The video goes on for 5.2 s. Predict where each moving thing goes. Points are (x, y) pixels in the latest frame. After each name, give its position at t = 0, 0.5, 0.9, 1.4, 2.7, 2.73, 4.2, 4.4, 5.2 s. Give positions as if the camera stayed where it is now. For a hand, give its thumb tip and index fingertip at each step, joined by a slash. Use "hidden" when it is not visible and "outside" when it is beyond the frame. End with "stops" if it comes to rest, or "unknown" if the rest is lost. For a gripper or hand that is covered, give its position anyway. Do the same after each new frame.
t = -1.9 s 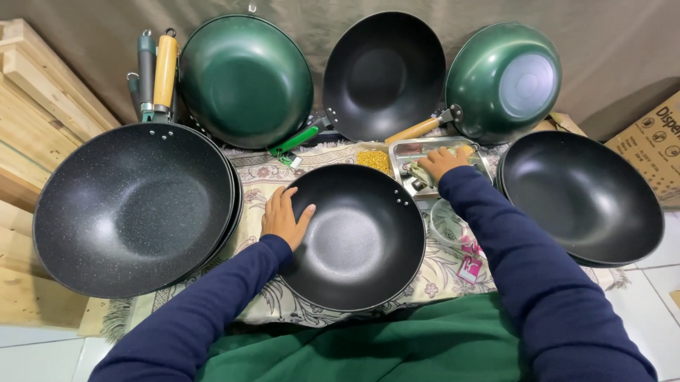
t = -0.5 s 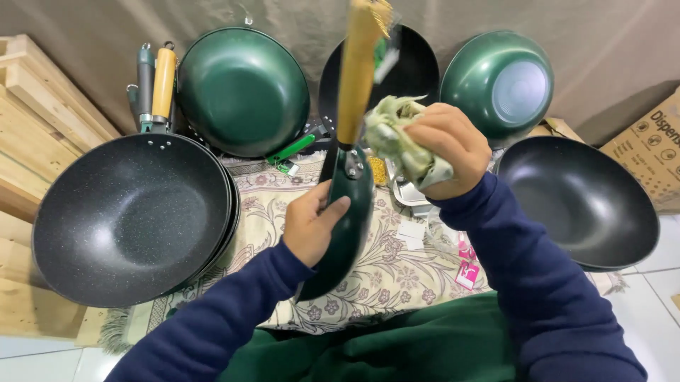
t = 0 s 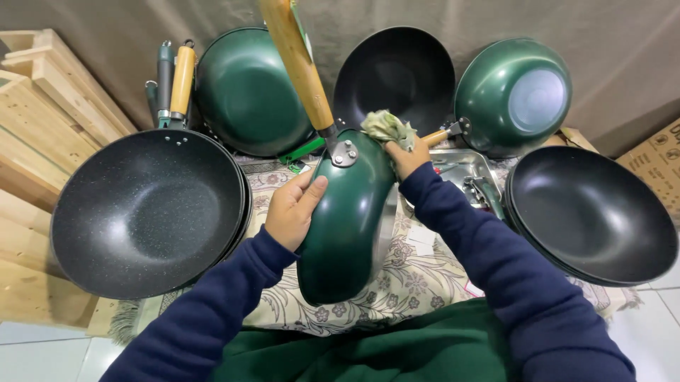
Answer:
green wok with wooden handle: (346, 215) (338, 223) (343, 216) (334, 221) (335, 221) (334, 221) (336, 210) (333, 212) (344, 221)
crumpled pale green rag: (387, 129) (350, 141) (387, 134) (348, 162) (359, 158) (354, 163) (334, 215) (368, 159) (375, 140)
left hand: (322, 174)/(331, 170) (316, 174)/(326, 161) (308, 176)/(319, 165) (310, 173)/(321, 161) (313, 170)/(325, 160) (311, 170)/(322, 161) (305, 171)/(315, 164) (300, 171)/(310, 163) (320, 181)/(331, 174)
right hand: (385, 140)/(389, 133) (347, 156)/(343, 128) (386, 138)/(392, 142) (350, 186)/(345, 165) (359, 182)/(359, 155) (354, 191)/(354, 163) (337, 232)/(330, 231) (376, 185)/(375, 161) (375, 159)/(366, 136)

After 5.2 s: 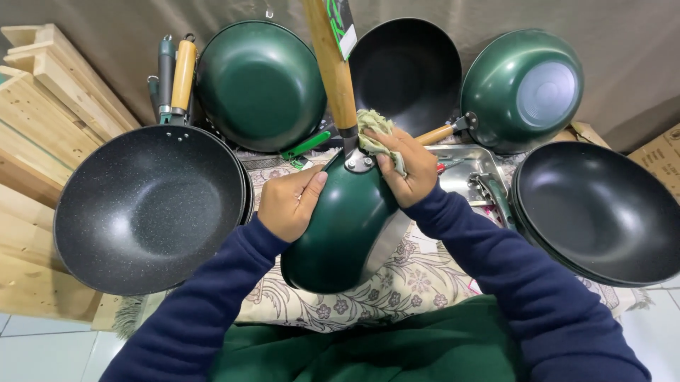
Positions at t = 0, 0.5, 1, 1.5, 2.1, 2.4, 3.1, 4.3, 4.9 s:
green wok with wooden handle: (344, 218) (346, 209) (335, 210) (332, 211) (331, 212) (343, 207) (344, 212) (338, 210) (346, 208)
crumpled pale green rag: (376, 135) (405, 132) (366, 177) (358, 173) (354, 192) (396, 150) (376, 135) (362, 153) (385, 192)
left hand: (320, 177)/(332, 170) (310, 174)/(323, 168) (309, 168)/(321, 161) (304, 170)/(317, 162) (303, 168)/(312, 160) (301, 166)/(310, 159) (318, 173)/(328, 163) (303, 168)/(312, 159) (298, 173)/(312, 176)
right hand: (376, 154)/(367, 131) (409, 140)/(407, 129) (366, 205)/(362, 178) (366, 202)/(356, 178) (362, 218)/(354, 199) (399, 147)/(399, 148) (378, 155)/(370, 131) (368, 179)/(363, 150) (382, 181)/(393, 179)

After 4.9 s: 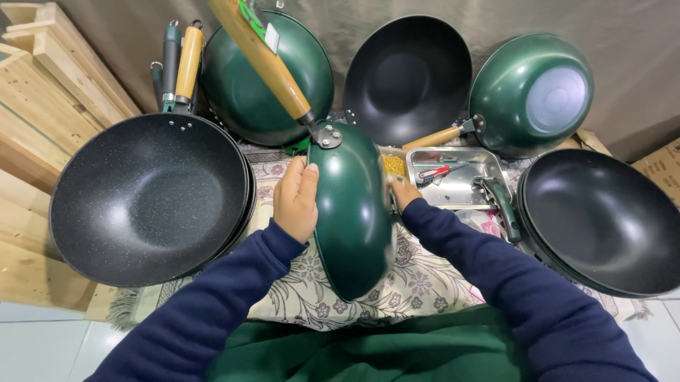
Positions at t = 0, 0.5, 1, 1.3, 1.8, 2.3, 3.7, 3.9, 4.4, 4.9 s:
green wok with wooden handle: (352, 207) (362, 208) (371, 205) (375, 206) (383, 193) (377, 185) (179, 181) (168, 190) (163, 202) (145, 196)
crumpled pale green rag: (389, 191) hidden hidden hidden hidden hidden (408, 215) stops
left hand: (305, 169)/(319, 172) (324, 177)/(322, 184) (353, 178)/(330, 182) (352, 183)/(343, 177) (325, 174)/(314, 138) (301, 171)/(309, 148) (64, 136)/(49, 126) (73, 135)/(58, 131) (94, 134)/(100, 128) (262, 137)/(269, 134)
right hand: (386, 180)/(397, 178) (398, 205)/(403, 193) (369, 198)/(367, 146) (373, 229)/(363, 148) (436, 177)/(389, 142) (446, 182)/(417, 131) (265, 194)/(258, 163) (250, 205)/(253, 172) (227, 222)/(254, 184) (330, 251)/(317, 232)

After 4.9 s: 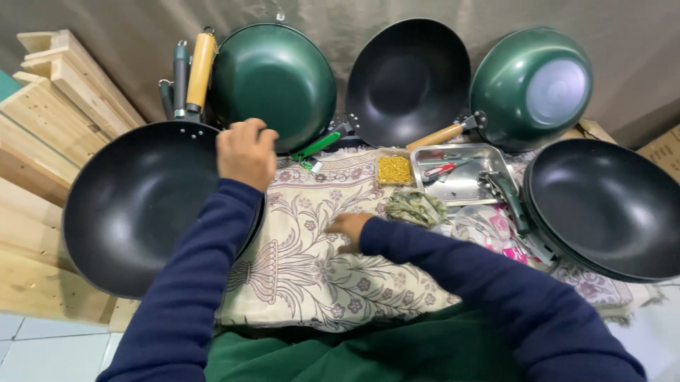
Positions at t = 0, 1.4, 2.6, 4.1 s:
green wok without a handle: (610, 208) (599, 204) (411, 172) (335, 240)
left hand: (266, 142)/(273, 138) (541, 210)/(518, 218) (326, 162)/(314, 166) (328, 195)/(323, 168)
right hand: (338, 250)/(324, 232) outside (484, 160)/(491, 147) (407, 230)/(413, 237)

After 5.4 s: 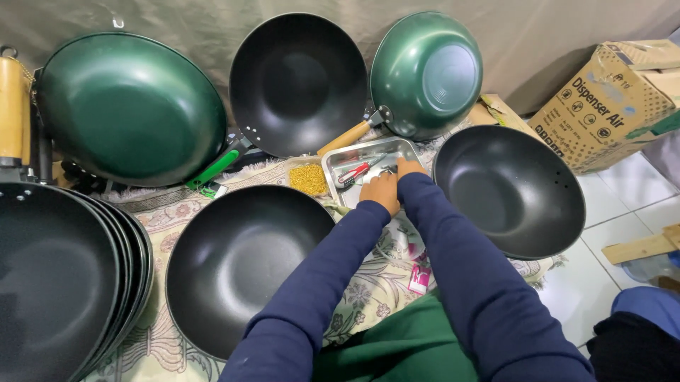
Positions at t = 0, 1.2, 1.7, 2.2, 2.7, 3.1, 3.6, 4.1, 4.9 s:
green wok without a handle: (253, 267) (253, 267) (253, 267) (253, 267) (253, 267) (262, 270) (245, 271) (253, 274) (247, 296)
black and green pan handle: hidden (297, 185) (283, 165) (302, 179) (340, 158) (335, 162) (366, 143) (383, 126) (365, 155)
left hand: (395, 198)/(394, 181) (253, 200)/(251, 196) (272, 222)/(278, 214) (286, 227)/(290, 223) (323, 256)/(318, 254) (344, 310)/(341, 281) (310, 278)/(302, 272) (238, 241)/(234, 256) (247, 255)/(239, 274)
right hand: (401, 170)/(400, 167) (314, 189)/(325, 163) (294, 213)/(296, 171) (284, 230)/(287, 212) (312, 191)/(324, 182) (310, 194)/(322, 187) (328, 161)/(336, 150) (339, 147)/(357, 138) (303, 163)/(314, 149)

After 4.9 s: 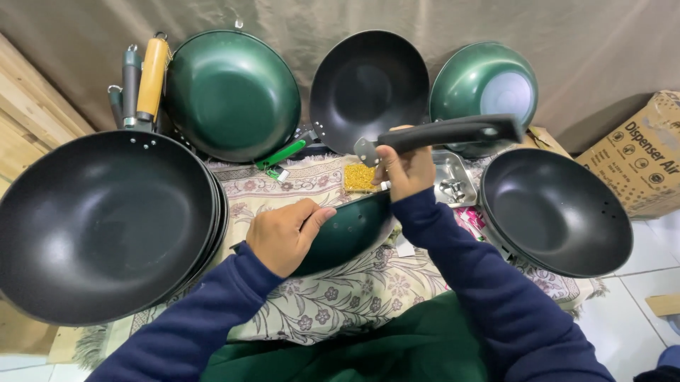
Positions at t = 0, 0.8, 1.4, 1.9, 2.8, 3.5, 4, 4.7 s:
green wok without a handle: (335, 231) (316, 239) (314, 236) (315, 239) (318, 238) (318, 235) stops
black and green pan handle: (444, 134) (389, 174) (374, 165) (372, 169) (363, 166) (360, 169) (345, 157) (349, 165)
left hand: (327, 209)/(314, 226) (316, 198)/(304, 217) (313, 194)/(304, 215) (317, 198)/(307, 220) (310, 199)/(302, 220) (327, 218)/(306, 220) (322, 213)/(303, 211) (323, 218)/(305, 216)
right hand: (381, 143)/(389, 135) (330, 209)/(336, 195) (327, 212)/(334, 198) (330, 210)/(334, 200) (329, 212)/(332, 200) (328, 213)/(332, 200) (340, 208)/(340, 180) (343, 210)/(344, 194)

